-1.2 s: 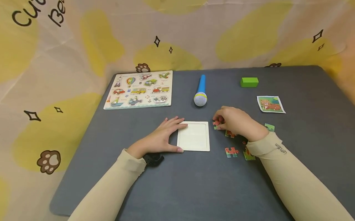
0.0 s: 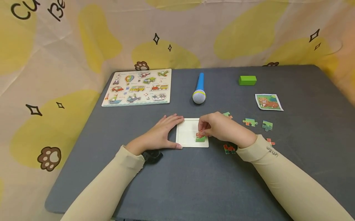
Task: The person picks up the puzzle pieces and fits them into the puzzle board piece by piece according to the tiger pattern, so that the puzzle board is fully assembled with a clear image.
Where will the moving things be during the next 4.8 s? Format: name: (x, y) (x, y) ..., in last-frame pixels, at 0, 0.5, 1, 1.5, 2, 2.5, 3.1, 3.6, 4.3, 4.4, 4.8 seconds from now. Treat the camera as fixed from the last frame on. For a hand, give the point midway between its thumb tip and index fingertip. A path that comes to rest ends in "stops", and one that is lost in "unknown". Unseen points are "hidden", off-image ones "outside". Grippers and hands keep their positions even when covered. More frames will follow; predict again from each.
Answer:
orange and teal edge puzzle piece (tiger back): (229, 149) (229, 149) (229, 149) (227, 150) (227, 150) (212, 126) (199, 127) (198, 132) stops
right hand: (199, 135) (198, 139) (220, 136) (229, 152) (227, 151) (211, 128) (198, 127) (198, 129) (201, 132) (201, 132) (216, 120)

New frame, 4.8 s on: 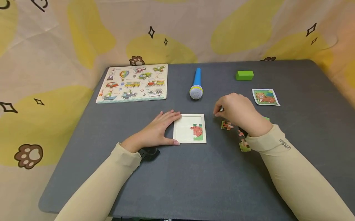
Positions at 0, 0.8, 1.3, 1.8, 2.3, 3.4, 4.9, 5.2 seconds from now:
orange and white edge puzzle piece (tiger face): (227, 126) (225, 125) (207, 125) (187, 130) (182, 131) stops
right hand: (214, 116) (227, 128) (210, 125) (191, 130) (187, 135) (183, 138) (267, 124) (262, 126)

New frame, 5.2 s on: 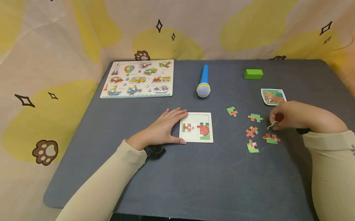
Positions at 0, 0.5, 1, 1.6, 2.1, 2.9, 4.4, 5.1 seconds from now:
green and teal corner puzzle piece (foliage): (272, 125) (225, 115) (204, 118) (204, 119) (204, 119) (204, 119) hidden hidden
green corner puzzle piece (tiger front paws): (252, 147) (252, 147) (252, 147) (252, 147) (252, 147) (252, 147) (194, 132) (187, 134)
right hand: (272, 127) (227, 116) (205, 117) (203, 120) (219, 120) (252, 145) (194, 130) (186, 131)

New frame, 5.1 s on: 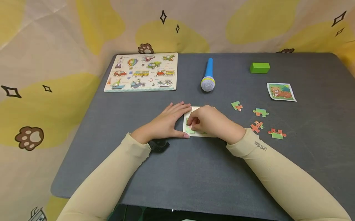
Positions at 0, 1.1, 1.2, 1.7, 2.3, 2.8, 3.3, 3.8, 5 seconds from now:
right hand: (190, 126) (191, 120) (192, 121) (191, 125) (190, 128) (189, 128) (190, 128) (193, 129) (230, 103)

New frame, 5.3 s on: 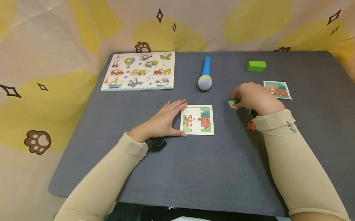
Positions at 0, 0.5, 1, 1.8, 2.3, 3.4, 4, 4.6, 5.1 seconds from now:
green corner puzzle piece with orange tab: (233, 104) (230, 108) (194, 108) (188, 112) stops
right hand: (232, 104) (229, 107) (195, 111) (189, 116) (190, 115) (193, 122) (191, 118) (190, 118) (215, 109)

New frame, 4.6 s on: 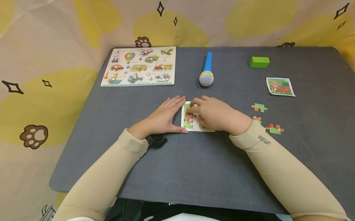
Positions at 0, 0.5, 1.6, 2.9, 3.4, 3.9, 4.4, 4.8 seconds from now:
green edge puzzle piece with two tabs: (259, 107) hidden (249, 103) (196, 108) stops
right hand: (191, 115) (216, 106) (247, 104) (195, 108) (194, 109) (204, 107) (204, 112) (198, 115)

